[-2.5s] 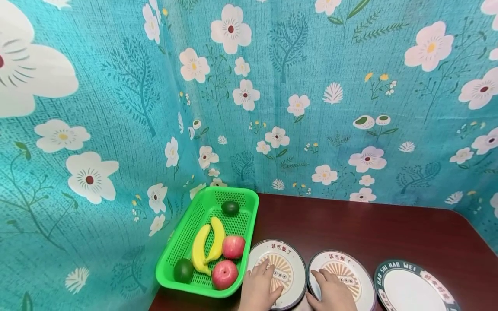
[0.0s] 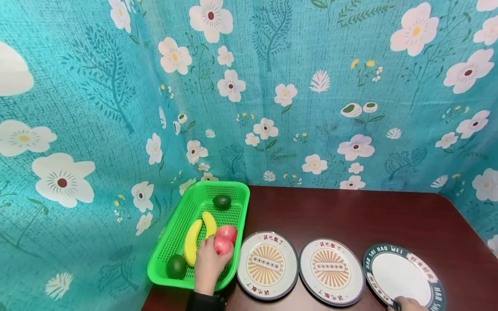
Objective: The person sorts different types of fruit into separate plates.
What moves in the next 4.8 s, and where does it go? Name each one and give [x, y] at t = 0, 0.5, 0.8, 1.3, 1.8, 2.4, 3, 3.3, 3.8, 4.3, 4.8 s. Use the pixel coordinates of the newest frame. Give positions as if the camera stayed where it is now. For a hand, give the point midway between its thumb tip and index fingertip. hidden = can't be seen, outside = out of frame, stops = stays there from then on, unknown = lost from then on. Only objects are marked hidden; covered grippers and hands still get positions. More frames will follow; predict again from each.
red apple: [222, 247] [267, 250] [277, 259] [282, 262] [295, 274] [299, 277] [299, 278] [301, 277] [323, 266] [390, 260] [411, 261]
left hand: [224, 244] [270, 248] [281, 256] [286, 260] [300, 274] [304, 277] [305, 277] [306, 278] [293, 274] [281, 293] [279, 299]

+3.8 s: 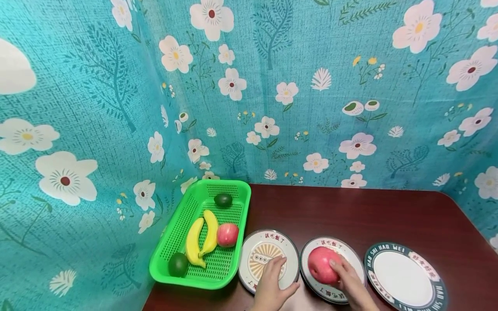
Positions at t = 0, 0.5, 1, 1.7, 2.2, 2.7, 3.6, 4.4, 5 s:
red apple: [324, 264] [392, 258] [413, 260] [413, 258] [414, 259] [415, 259] [420, 264] stops
left hand: [295, 273] [282, 291] [280, 297] [282, 298] [281, 298] [282, 298] [281, 300] [281, 281] [240, 226]
right hand: [330, 258] [400, 252] [418, 256] [413, 257] [413, 259] [411, 257] [322, 292] [325, 301] [324, 303]

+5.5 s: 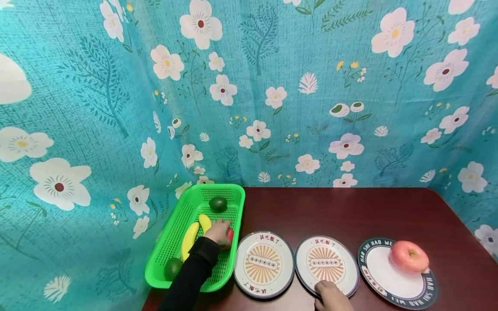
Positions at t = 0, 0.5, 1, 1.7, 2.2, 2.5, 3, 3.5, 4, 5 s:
red apple: [226, 234] [226, 235] [224, 229] [261, 246] [268, 268] [270, 270] [282, 277] [287, 281] [290, 280] [390, 275]
left hand: [230, 235] [230, 239] [229, 230] [265, 247] [275, 271] [277, 272] [288, 282] [292, 289] [295, 287] [231, 267]
right hand: [318, 299] [317, 299] [316, 299] [316, 299] [315, 294] [310, 275] [286, 273] [284, 280] [288, 278] [388, 270]

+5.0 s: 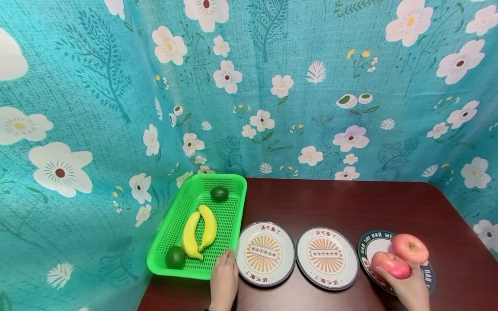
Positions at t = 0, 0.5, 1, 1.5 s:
right hand: [389, 264] [397, 268] [400, 271] [392, 263]

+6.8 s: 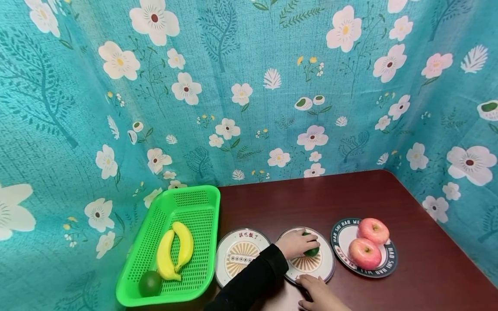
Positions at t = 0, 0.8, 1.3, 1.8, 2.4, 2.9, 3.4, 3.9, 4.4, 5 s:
dark green avocado: [150, 283] [150, 283] [150, 283] [150, 283] hidden hidden hidden hidden [163, 252] [237, 216]
left hand: [313, 252] [316, 253] [309, 240] [254, 225] [173, 258] [160, 275] [161, 279] [159, 280] [167, 251] [241, 216]

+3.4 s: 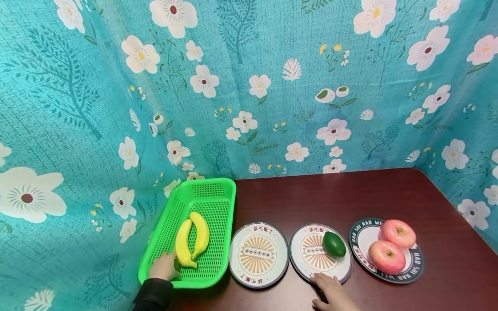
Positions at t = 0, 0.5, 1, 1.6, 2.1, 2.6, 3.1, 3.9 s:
dark green avocado: hidden hidden [180, 241] [251, 212] [297, 228] [307, 239] [313, 240] [314, 241]
left hand: [179, 267] [177, 267] [184, 241] [255, 211] [301, 226] [311, 239] [316, 239] [317, 240]

